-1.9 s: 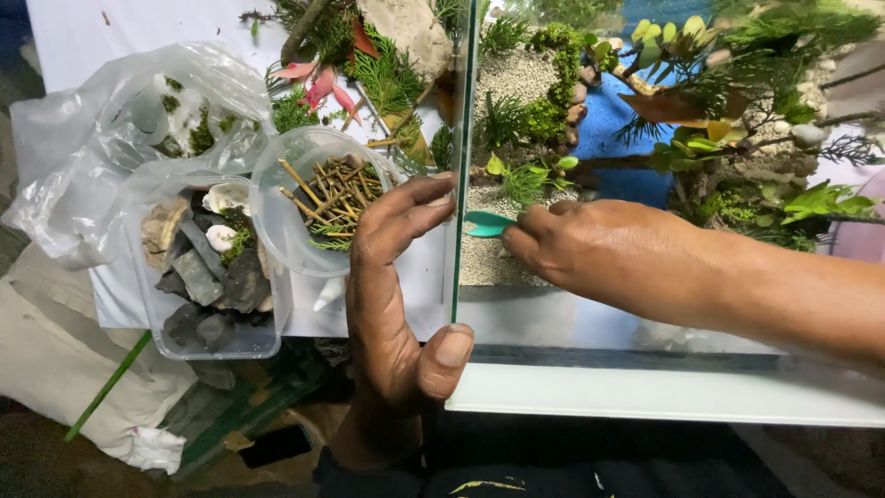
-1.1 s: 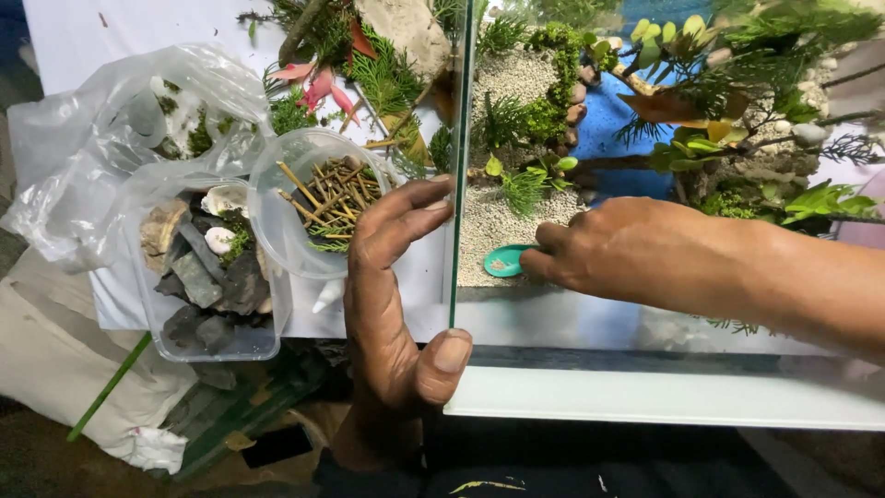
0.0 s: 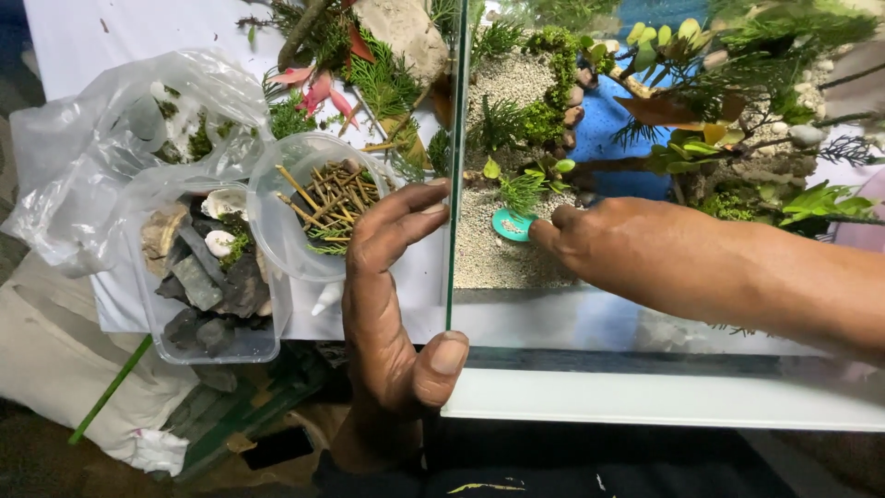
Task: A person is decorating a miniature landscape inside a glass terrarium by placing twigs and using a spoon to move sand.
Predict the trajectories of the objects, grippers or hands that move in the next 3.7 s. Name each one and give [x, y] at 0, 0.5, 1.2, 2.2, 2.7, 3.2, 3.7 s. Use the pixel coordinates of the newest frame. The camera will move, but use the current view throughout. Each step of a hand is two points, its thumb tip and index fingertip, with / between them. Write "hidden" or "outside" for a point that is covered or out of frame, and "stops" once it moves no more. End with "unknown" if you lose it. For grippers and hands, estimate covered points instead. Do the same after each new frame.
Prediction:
teal plastic spoon: [516, 225] [497, 234] [488, 239] [529, 217] [537, 264] [535, 223] [528, 219]
right hand: [599, 254]/[564, 254] [580, 265]/[538, 260] [576, 263]/[513, 258] [623, 236]/[536, 220] [624, 263]/[548, 266] [625, 228]/[558, 224] [606, 239]/[546, 221]

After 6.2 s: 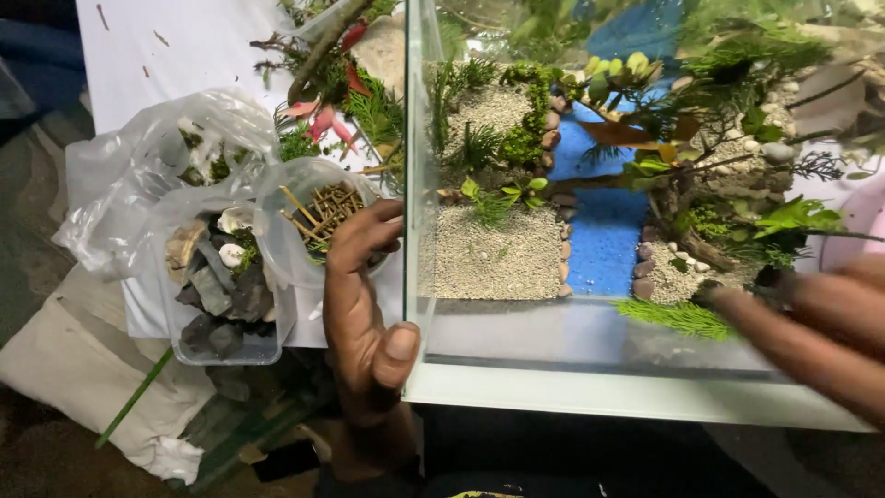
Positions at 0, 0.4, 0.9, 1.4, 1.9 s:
left hand: [402, 336]/[397, 226] [369, 328]/[387, 223] [357, 330]/[384, 227] stops
right hand: [781, 322]/[710, 271] [554, 254]/[542, 273] [528, 256]/[511, 261] [524, 259]/[514, 273] [532, 252]/[519, 266]

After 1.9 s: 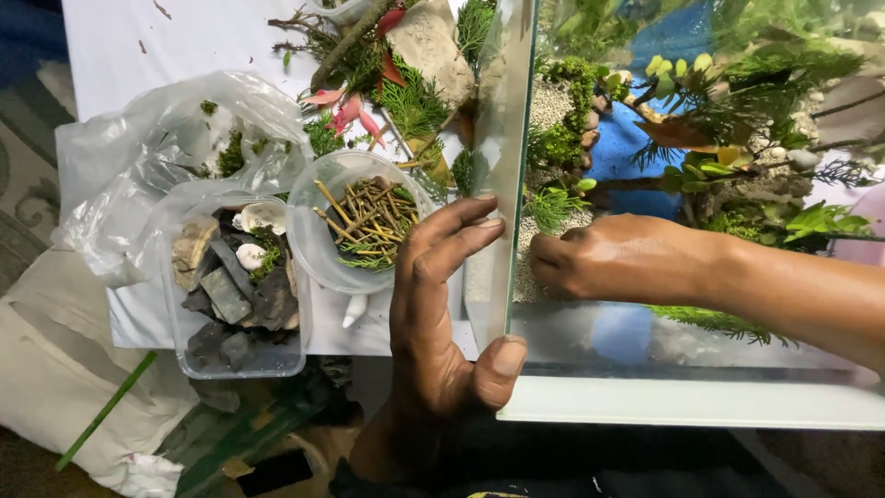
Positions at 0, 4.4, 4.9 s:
clear plastic cup of twigs: [359, 221] [314, 177] outside
left hand: [508, 346]/[492, 225] [211, 208]/[218, 264] unknown

